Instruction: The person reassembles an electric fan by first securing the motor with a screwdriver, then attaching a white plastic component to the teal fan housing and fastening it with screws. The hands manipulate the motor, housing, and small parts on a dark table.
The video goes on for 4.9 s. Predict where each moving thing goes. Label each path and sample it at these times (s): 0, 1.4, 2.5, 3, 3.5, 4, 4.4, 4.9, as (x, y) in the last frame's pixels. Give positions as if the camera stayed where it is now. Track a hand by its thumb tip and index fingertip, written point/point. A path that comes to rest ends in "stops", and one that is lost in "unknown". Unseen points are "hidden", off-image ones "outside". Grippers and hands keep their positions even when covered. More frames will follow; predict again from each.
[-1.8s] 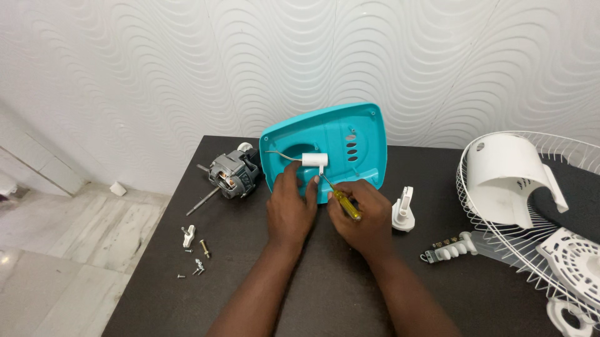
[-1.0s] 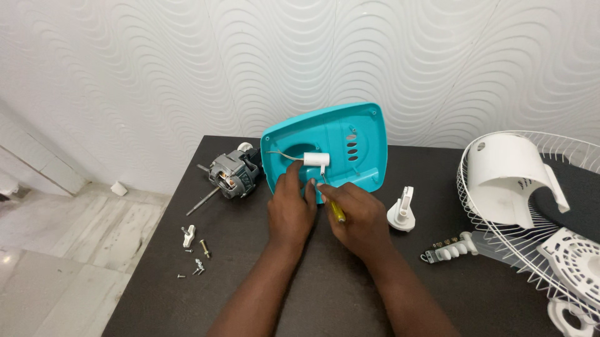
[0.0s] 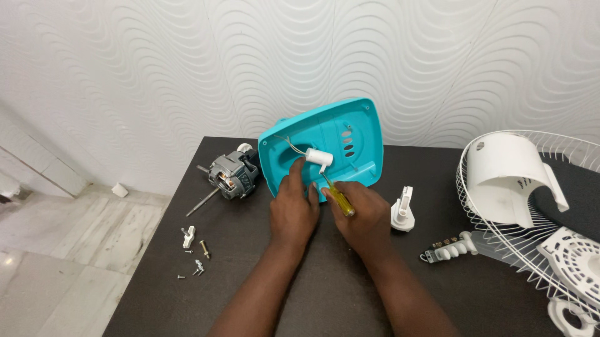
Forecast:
left hand: (314, 185)/(299, 155) (327, 194)/(319, 196) (329, 194)/(319, 161) stops
right hand: (325, 193)/(335, 187) (330, 193)/(333, 183) (326, 195)/(336, 185) (330, 186)/(347, 200) (328, 189)/(344, 191) (326, 193)/(334, 180) (328, 185)/(347, 205) (333, 194)/(342, 190)

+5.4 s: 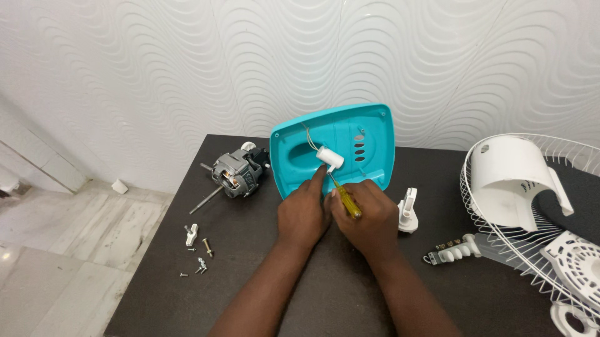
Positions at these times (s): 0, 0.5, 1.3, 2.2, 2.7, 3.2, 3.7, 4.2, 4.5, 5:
white cylindrical capacitor with wires: (330, 157) (330, 157) (332, 158) (331, 158) (330, 157) (334, 159) (330, 158) (324, 159) (322, 161) (319, 165)
left hand: (333, 195)/(322, 164) (332, 195)/(323, 165) (334, 196)/(325, 165) (333, 196)/(324, 166) (332, 195)/(323, 165) (335, 197)/(327, 167) (333, 200)/(311, 162) (334, 196)/(305, 155) (331, 195)/(303, 159) (333, 196)/(310, 155)
right hand: (335, 192)/(345, 190) (338, 182)/(351, 190) (331, 186)/(352, 202) (335, 185)/(352, 204) (328, 194)/(338, 185) (336, 184)/(352, 202) (336, 185)/(350, 195) (335, 185)/(349, 193) (330, 191)/(342, 183) (331, 189)/(348, 192)

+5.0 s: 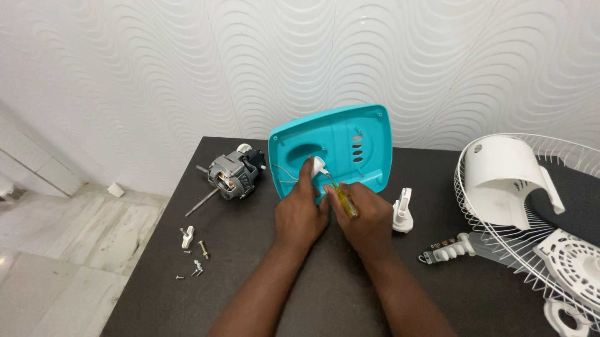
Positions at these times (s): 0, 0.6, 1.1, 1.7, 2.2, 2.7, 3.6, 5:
right hand: (328, 191)/(345, 194) (325, 195)/(337, 187) (326, 190)/(342, 190) (327, 189)/(344, 194) (325, 193)/(335, 186) (328, 186)/(346, 197) (327, 193)/(332, 179) (333, 187)/(346, 184)

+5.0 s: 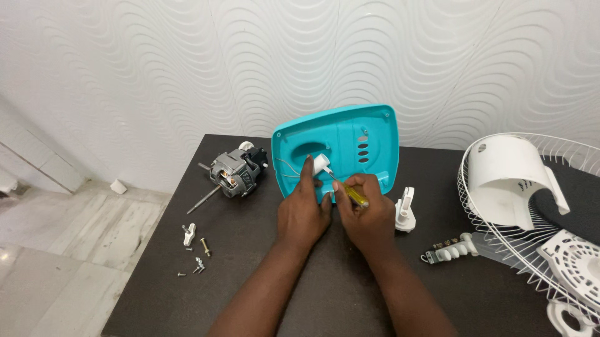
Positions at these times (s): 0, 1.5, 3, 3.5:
left hand: (330, 197)/(306, 157) (336, 201)/(330, 203) stops

